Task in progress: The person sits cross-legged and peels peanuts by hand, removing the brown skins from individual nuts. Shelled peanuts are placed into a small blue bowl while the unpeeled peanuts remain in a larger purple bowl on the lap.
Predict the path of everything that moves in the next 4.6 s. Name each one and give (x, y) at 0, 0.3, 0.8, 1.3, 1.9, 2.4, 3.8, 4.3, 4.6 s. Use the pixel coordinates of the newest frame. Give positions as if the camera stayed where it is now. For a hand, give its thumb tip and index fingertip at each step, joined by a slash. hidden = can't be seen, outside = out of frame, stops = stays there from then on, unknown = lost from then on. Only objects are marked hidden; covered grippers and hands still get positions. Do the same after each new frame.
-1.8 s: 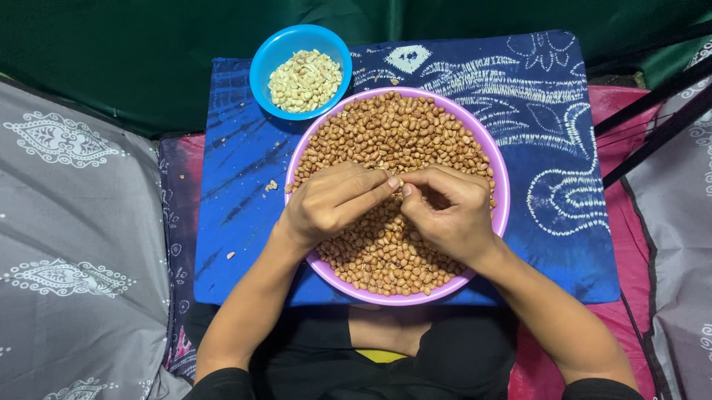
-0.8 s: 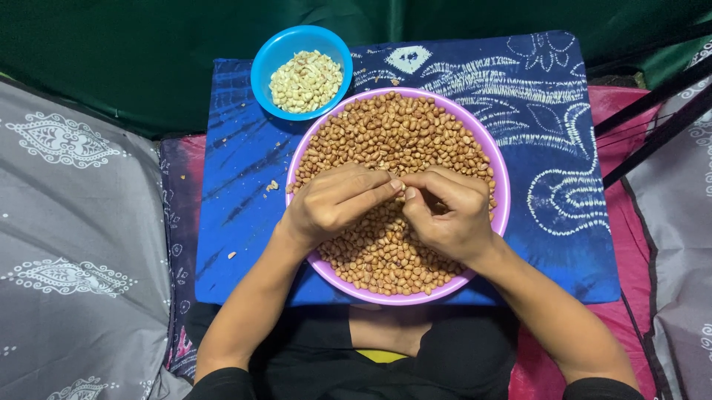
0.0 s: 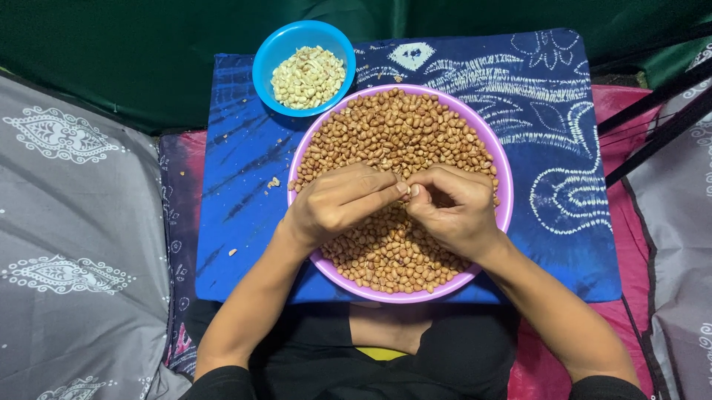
left hand: (396, 191)/(403, 192) (392, 187)/(399, 192) (390, 184)/(392, 190) (395, 188)/(395, 191) (387, 183)/(392, 179) (390, 190)/(397, 188) (395, 192)/(402, 185) (393, 183)/(400, 182) (392, 185)/(399, 188)
right hand: (414, 182)/(404, 188) (417, 186)/(399, 189) (419, 179)/(400, 192) (411, 191)/(403, 186) (411, 182)/(407, 172) (408, 183)/(406, 184) stops

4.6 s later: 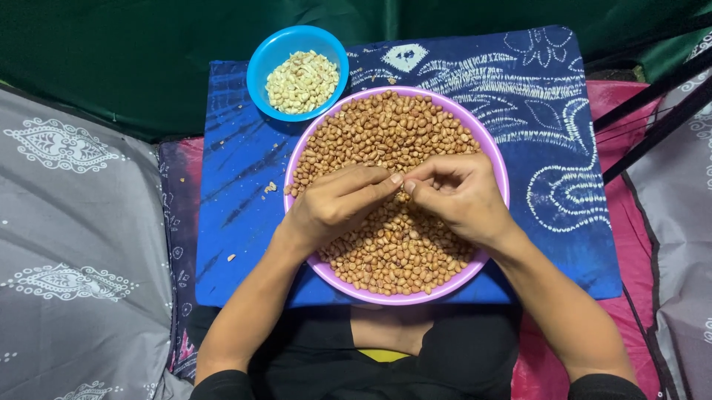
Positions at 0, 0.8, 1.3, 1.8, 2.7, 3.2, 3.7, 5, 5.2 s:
left hand: (388, 184)/(395, 187) (392, 184)/(396, 182) (388, 183)/(391, 182) (388, 187)/(388, 191) (398, 196)/(400, 193) (391, 192)/(394, 188) (389, 191)/(393, 181) (386, 182)/(397, 187) (387, 183)/(396, 186)
right hand: (410, 187)/(403, 185) (420, 173)/(403, 181) (409, 185)/(400, 183) (407, 184)/(399, 186) (415, 184)/(403, 195) (409, 187)/(399, 201) (406, 182)/(401, 167) (408, 194)/(405, 198) (410, 191)/(405, 195)

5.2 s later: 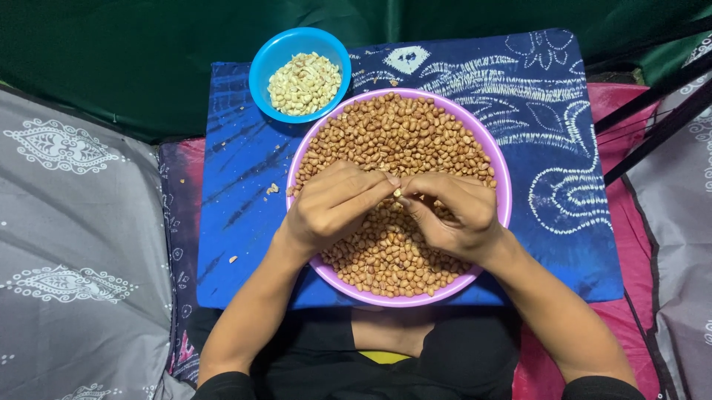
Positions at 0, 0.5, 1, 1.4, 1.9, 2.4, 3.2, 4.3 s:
left hand: (390, 184)/(398, 186) (392, 190)/(399, 192) (393, 190)/(401, 190) (390, 194)/(395, 195) (394, 198)/(401, 195) (385, 195)/(394, 191) (390, 194)/(398, 192) (386, 189)/(395, 186)
right hand: (412, 192)/(408, 195) (410, 197)/(411, 200) (409, 201)/(408, 201) (408, 206)/(411, 208) (406, 209)/(408, 213) (408, 202)/(403, 199) (410, 206)/(409, 201) (403, 187)/(396, 185)

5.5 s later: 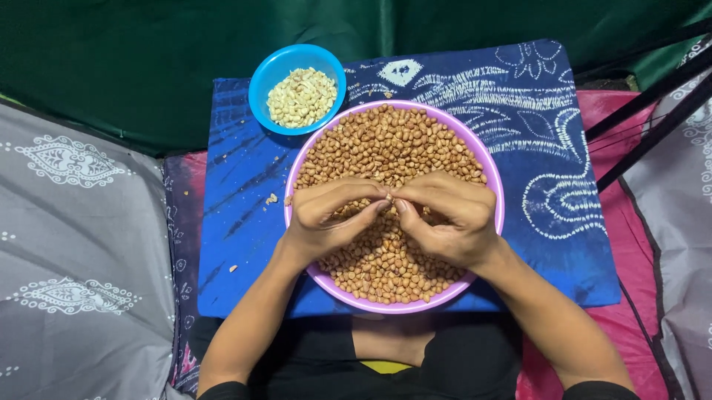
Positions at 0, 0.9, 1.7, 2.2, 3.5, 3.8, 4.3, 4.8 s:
left hand: (380, 201)/(382, 197) (385, 211)/(391, 211) (380, 211)/(386, 209) (380, 211)/(386, 211) (372, 200)/(388, 204) (375, 198)/(380, 197) (372, 193)/(378, 184) (376, 193)/(380, 189)

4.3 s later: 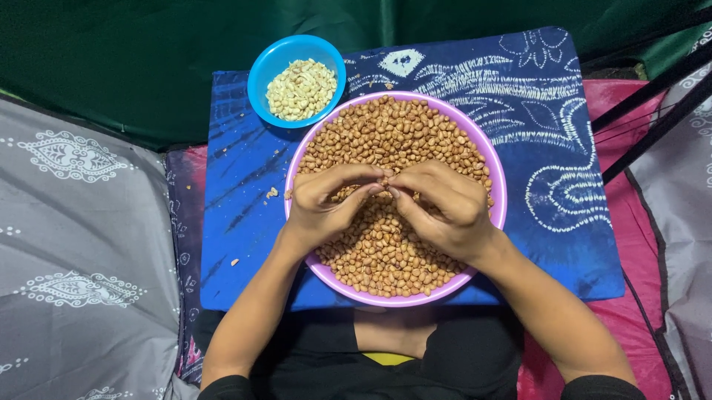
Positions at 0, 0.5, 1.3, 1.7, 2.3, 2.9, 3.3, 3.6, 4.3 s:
left hand: (374, 184)/(379, 174) (377, 183)/(381, 179) (380, 191)/(383, 187) (381, 189)/(384, 185) (380, 194)/(386, 189) (386, 197)/(392, 191) (387, 198)/(391, 193) (387, 197)/(391, 190) (390, 188)/(390, 184)

